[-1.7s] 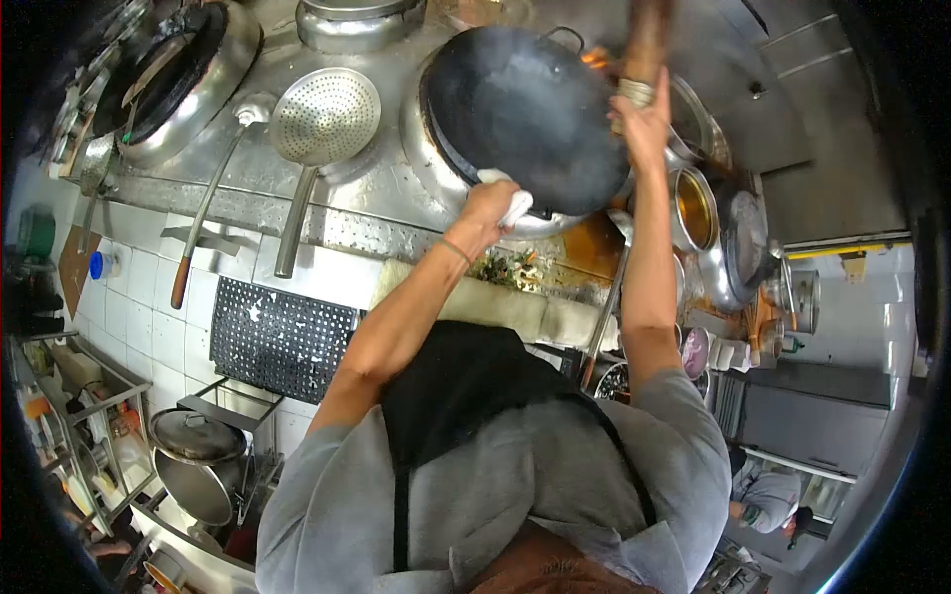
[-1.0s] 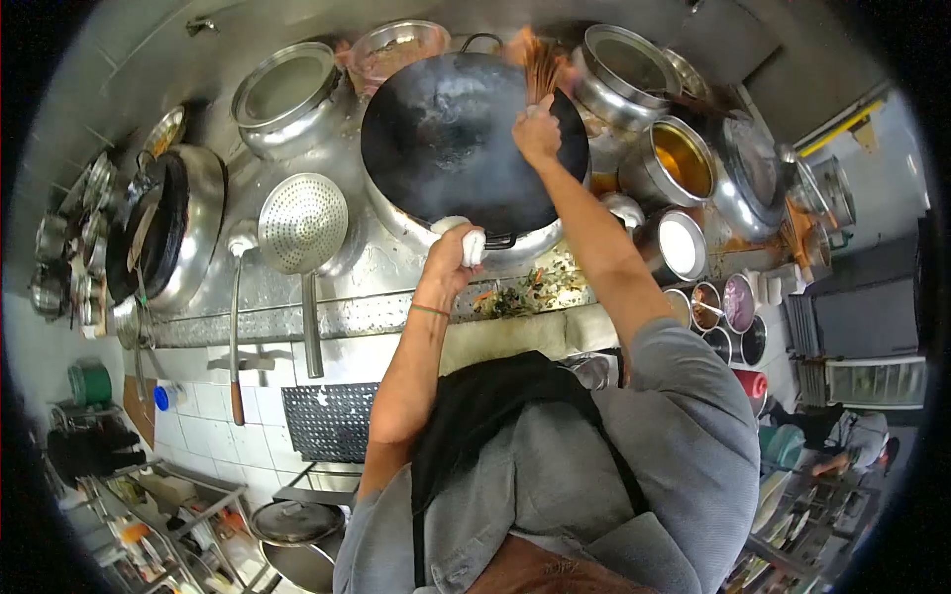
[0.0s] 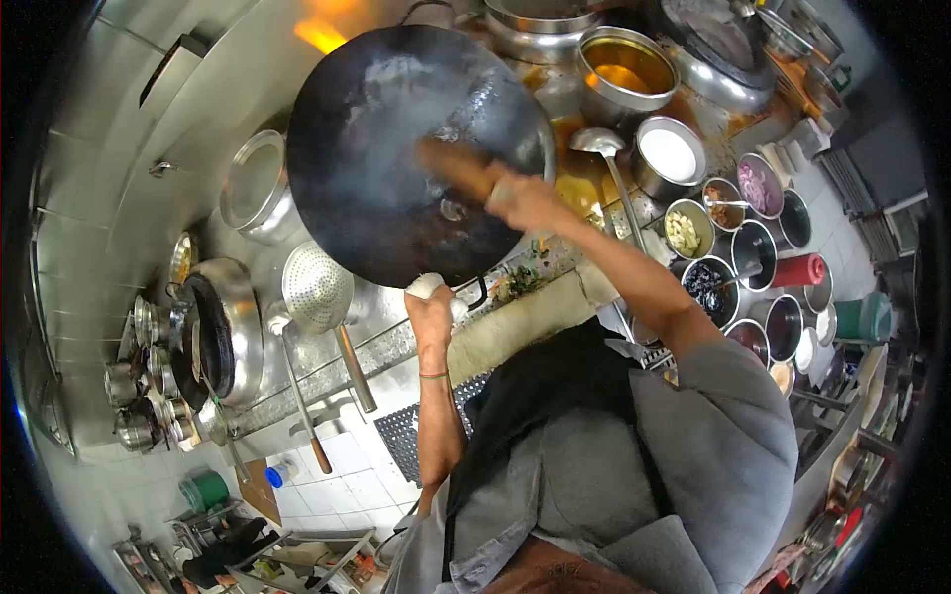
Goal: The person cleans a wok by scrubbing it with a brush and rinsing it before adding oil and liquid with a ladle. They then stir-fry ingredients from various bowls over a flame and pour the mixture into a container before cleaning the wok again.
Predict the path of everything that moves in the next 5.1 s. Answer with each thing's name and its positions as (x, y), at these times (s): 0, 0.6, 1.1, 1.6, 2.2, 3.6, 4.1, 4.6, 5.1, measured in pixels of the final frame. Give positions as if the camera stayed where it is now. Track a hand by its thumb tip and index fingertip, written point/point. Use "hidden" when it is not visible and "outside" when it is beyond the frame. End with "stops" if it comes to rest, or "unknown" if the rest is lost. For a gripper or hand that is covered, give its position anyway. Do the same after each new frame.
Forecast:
bamboo wok brush: (468, 174) (589, 179) (601, 194) (592, 190) (562, 238) (565, 232) (495, 309) (518, 301) (453, 361)
small white cloth: (431, 290) (430, 294) (435, 257) (410, 330) (429, 367) stops
long steel ladle: (620, 193) (620, 193) (620, 193) (620, 193) (620, 193) (620, 193) (610, 170) (568, 38) outside
left hand: (446, 288)/(439, 276) (444, 289)/(439, 282) (442, 247)/(443, 251) (423, 321)/(415, 310) (590, 363)/(585, 366) (569, 266)/(563, 260) (463, 355)/(469, 326) (491, 362)/(487, 332) (458, 422)/(450, 404)
right hand: (492, 205)/(492, 165) (589, 236)/(608, 199) (607, 229)/(618, 215) (599, 223)/(611, 218) (589, 249)/(592, 225) (606, 275)/(610, 256) (632, 271)/(642, 252) (581, 83)/(583, 88) outside

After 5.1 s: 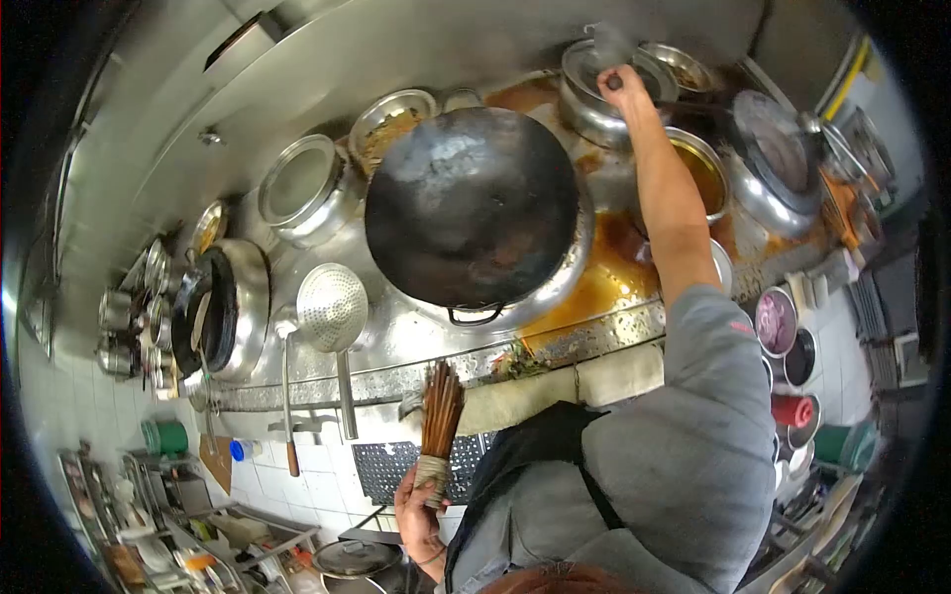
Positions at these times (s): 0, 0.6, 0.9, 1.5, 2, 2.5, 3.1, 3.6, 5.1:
bamboo wok brush: (438, 428) (391, 411) (383, 412) (394, 392) (383, 399) (390, 392) (401, 379) (414, 378) (418, 373)
long steel ladle: (611, 56) (631, 79) (601, 64) (634, 72) (585, 62) (575, 66) (611, 93) (638, 86) (636, 90)
left hand: (428, 483)/(425, 463) (393, 462)/(396, 449) (385, 464)/(391, 451) (394, 443)/(394, 428) (388, 444)/(390, 430) (389, 437)/(392, 424) (392, 430)/(400, 420) (403, 426)/(411, 417) (401, 416)/(407, 412)
right hand: (610, 68)/(611, 67) (606, 90)/(617, 93) (606, 58)/(607, 60) (619, 93)/(625, 94) (600, 67)/(605, 71) (588, 89)/(595, 93) (610, 92)/(612, 101) (626, 96)/(626, 105) (614, 113)/(620, 112)

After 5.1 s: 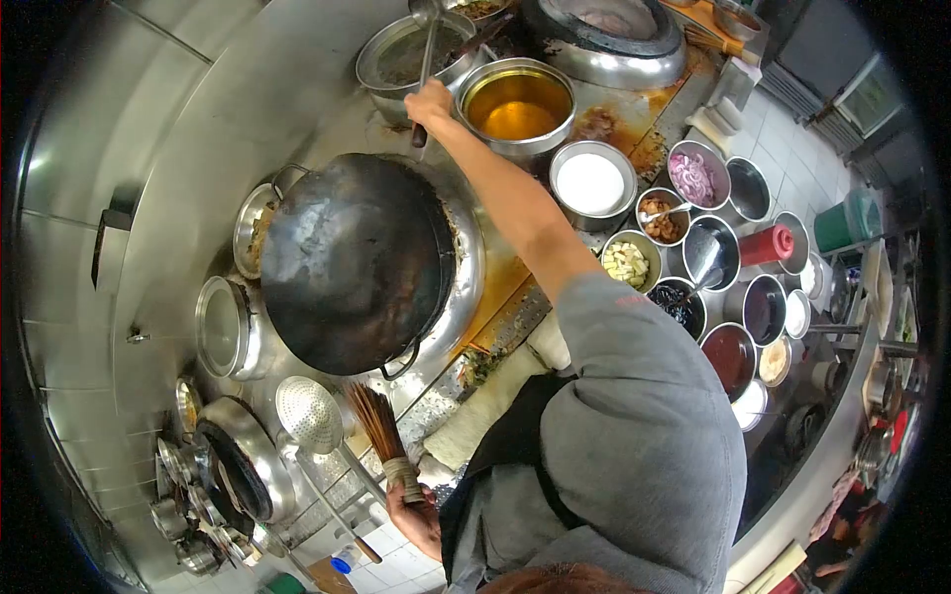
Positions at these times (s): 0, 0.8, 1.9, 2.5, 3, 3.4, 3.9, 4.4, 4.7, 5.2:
long steel ladle: (428, 56) (436, 71) (394, 106) (406, 82) (428, 79) (412, 114) (444, 213) (550, 283) (578, 280) (522, 279)
right hand: (411, 97)/(418, 91) (418, 103)/(422, 101) (386, 131)/(394, 136) (394, 120)/(408, 116) (420, 95)/(425, 100) (416, 126)/(417, 134) (469, 266)/(464, 261) (569, 380)/(584, 349) (574, 374)/(593, 347) (543, 369)/(559, 336)

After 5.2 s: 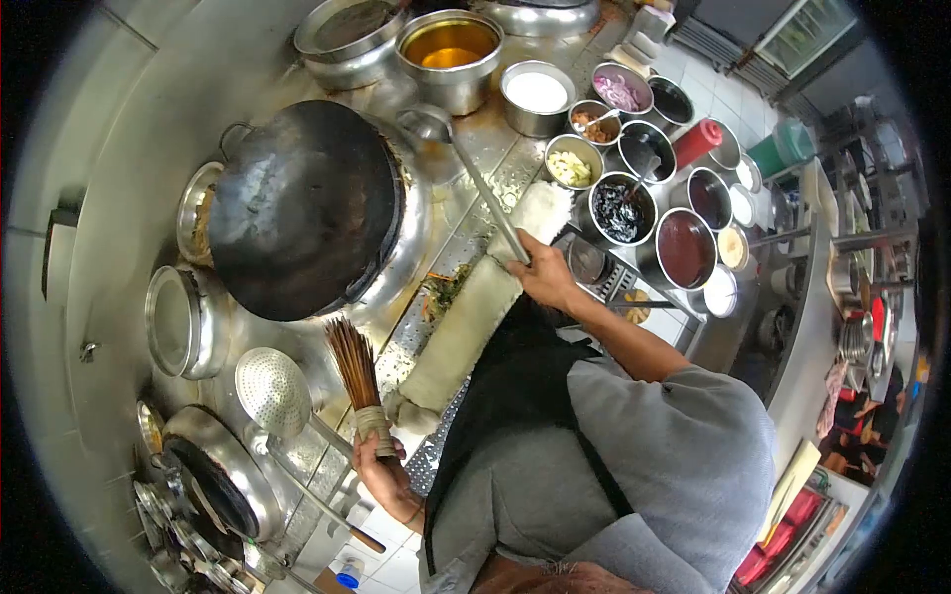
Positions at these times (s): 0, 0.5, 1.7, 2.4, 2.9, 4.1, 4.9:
bamboo wok brush: (361, 386) (365, 379) (367, 395) (362, 407) (368, 402) (371, 422) (366, 400)
long steel ladle: (474, 175) (461, 164) (358, 28) (315, 60) (336, 44) (310, 54) (347, 44)
left hand: (370, 433)/(372, 422) (376, 427)/(376, 415) (389, 441)/(389, 429) (386, 448)/(387, 439) (390, 444)/(390, 436) (397, 460)/(398, 452) (393, 445)/(394, 435)
right hand: (511, 262)/(519, 228) (489, 239)/(494, 213) (352, 70)/(363, 66) (307, 76)/(312, 83) (321, 76)/(329, 77) (305, 80)/(309, 83) (333, 56)/(337, 57)

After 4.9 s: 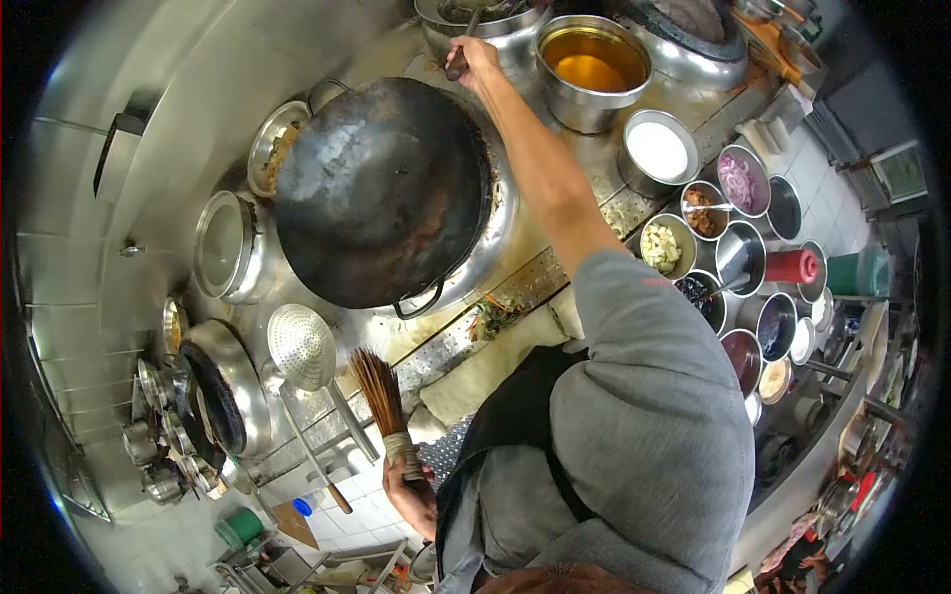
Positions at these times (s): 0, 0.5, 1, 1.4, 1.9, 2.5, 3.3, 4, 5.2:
bamboo wok brush: (386, 411) (388, 414) (390, 413) (393, 407) (390, 405) (386, 409) (378, 433) (401, 469) (385, 442)
long steel ladle: (471, 30) (492, 19) (478, 14) (458, 33) (477, 14) (484, 11) hidden hidden outside
left hand: (396, 459)/(400, 448) (396, 461)/(399, 450) (396, 458)/(400, 448) (399, 454)/(406, 443) (395, 452)/(400, 439) (394, 458)/(397, 444) (406, 469)/(400, 455) (427, 484)/(421, 470) (407, 475)/(403, 462)
right hand: (452, 39)/(457, 42) (471, 30)/(473, 34) (460, 22)/(472, 20) (450, 20)/(453, 23) (462, 19)/(463, 23) (461, 31)/(478, 23) (434, 27)/(432, 26) (420, 46)/(411, 35) (487, 18)/(489, 23)

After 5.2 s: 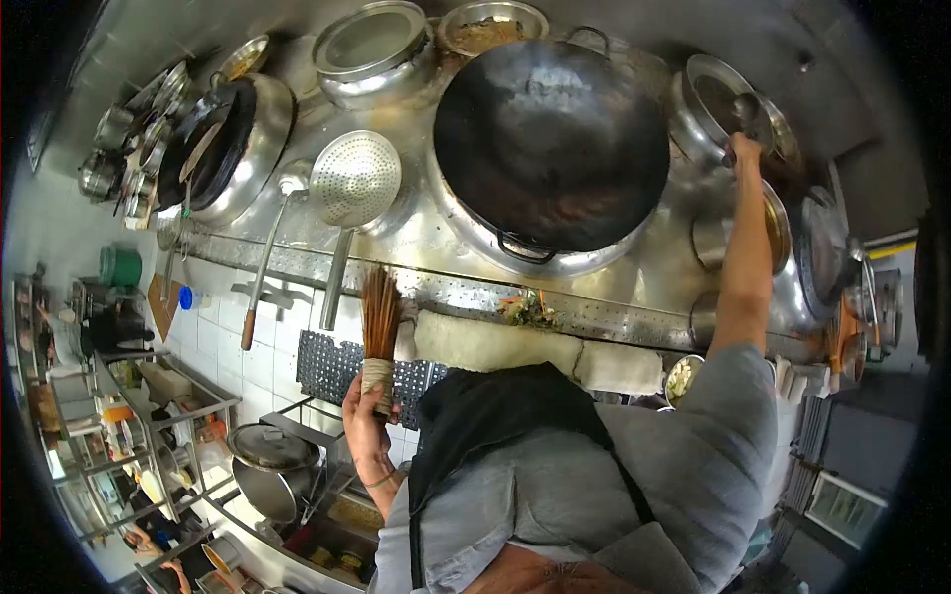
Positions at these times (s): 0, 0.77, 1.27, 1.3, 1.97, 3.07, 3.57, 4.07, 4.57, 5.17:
bamboo wok brush: (379, 339) (404, 323) (397, 331) (396, 331) (390, 306) (389, 293) (400, 290) (419, 258) (383, 249) (426, 260)
long steel ladle: (744, 122) (761, 183) (735, 162) (736, 159) (694, 142) (705, 279) (675, 293) (641, 311) stops
perforated steel skimmer: (352, 196) (352, 196) (352, 196) (352, 196) (352, 196) (352, 196) (352, 196) (352, 196) (347, 200) (374, 168)
left hand: (376, 386)/(376, 368) (384, 364)/(395, 361) (382, 375)/(387, 367) (382, 376)/(387, 368) (366, 347)/(374, 344) (370, 332)/(374, 316) (388, 327)/(393, 314) (428, 367)/(402, 298) (336, 312)/(318, 297) (334, 275)/(319, 249)
right hand: (732, 136)/(728, 139) (762, 190)/(765, 200) (740, 145)/(737, 149) (740, 141)/(738, 146) (704, 134)/(699, 144) (684, 320)/(700, 295) (640, 361)/(659, 344) (423, 342)/(421, 300) (414, 314)/(401, 294) (445, 324)/(452, 287)

